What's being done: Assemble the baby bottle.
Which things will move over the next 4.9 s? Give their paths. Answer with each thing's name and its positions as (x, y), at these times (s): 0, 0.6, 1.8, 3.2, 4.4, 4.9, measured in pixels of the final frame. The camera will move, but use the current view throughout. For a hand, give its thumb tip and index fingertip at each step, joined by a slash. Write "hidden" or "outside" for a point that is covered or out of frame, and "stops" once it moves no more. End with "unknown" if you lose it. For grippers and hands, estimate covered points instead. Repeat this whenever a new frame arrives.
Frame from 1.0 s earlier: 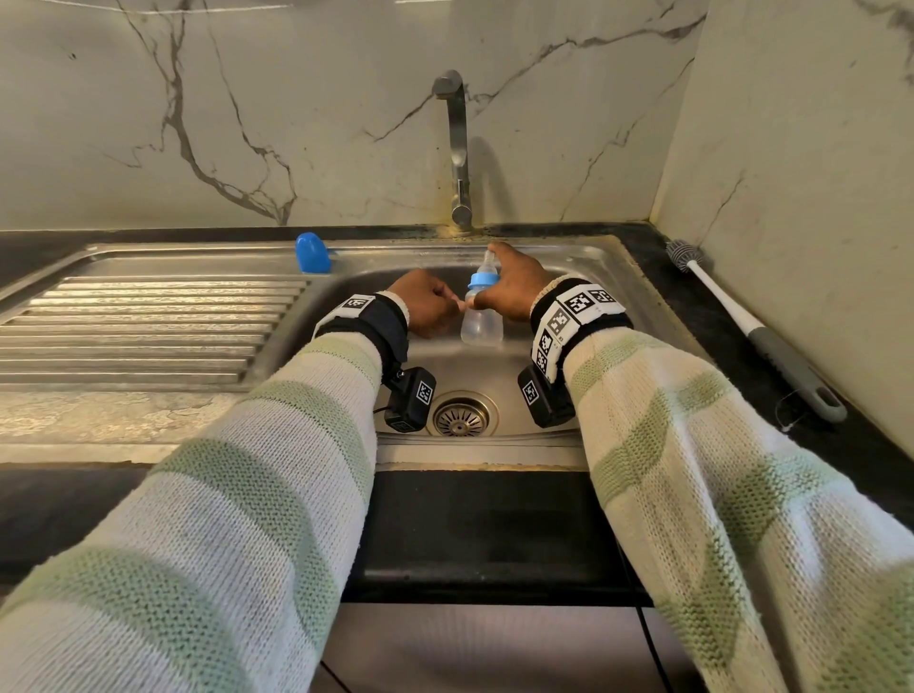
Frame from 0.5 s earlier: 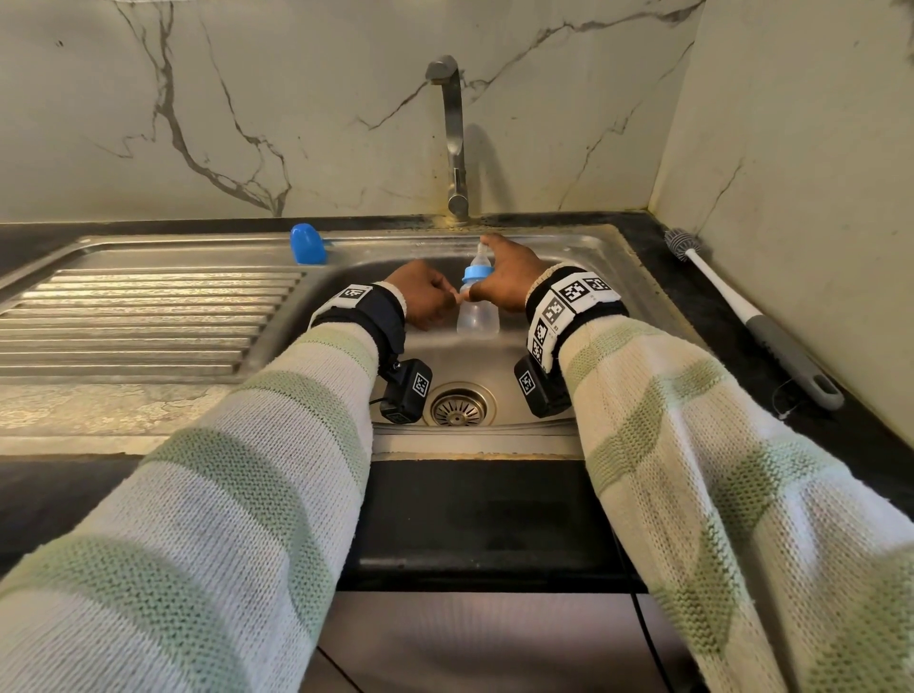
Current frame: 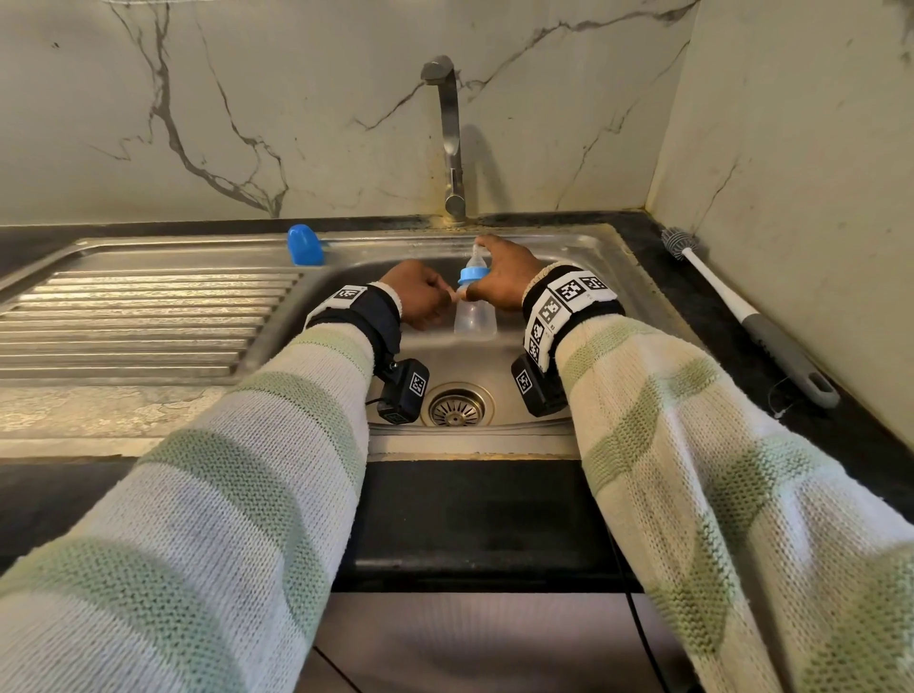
clear baby bottle with blue collar and teat: (476, 299) (487, 277) (434, 322) (468, 301) (460, 277) (459, 266)
blue bottle cap: (304, 244) (304, 244) (304, 244) (309, 246) (430, 271) (430, 232)
left hand: (448, 300)/(452, 303) (434, 284)/(439, 291) (430, 302)/(407, 279) (319, 257)/(301, 231) (445, 252)/(440, 250) (442, 221)/(429, 235)
right hand: (463, 293)/(477, 246) (476, 273)/(499, 221) (477, 259)/(510, 246) (444, 294)/(460, 268) (435, 288)/(449, 261) (434, 258)/(448, 243)

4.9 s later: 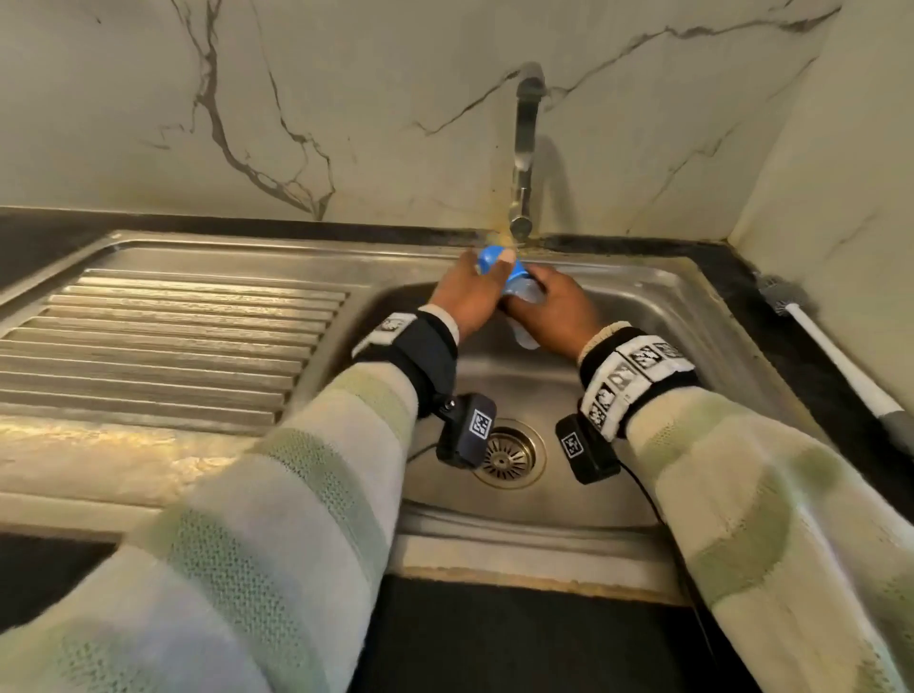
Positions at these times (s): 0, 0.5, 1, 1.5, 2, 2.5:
clear baby bottle with blue collar and teat: (524, 304) (503, 302) (333, 249) outside outside outside
blue bottle cap: (494, 263) (491, 249) (350, 191) outside outside (5, 191)
left hand: (511, 254)/(489, 263) (472, 259)/(472, 270) (179, 265)/(192, 289) outside outside outside
right hand: (497, 295)/(511, 275) (481, 286)/(497, 275) (308, 240)/(336, 219) outside/(4, 189) outside/(1, 183) outside/(55, 183)

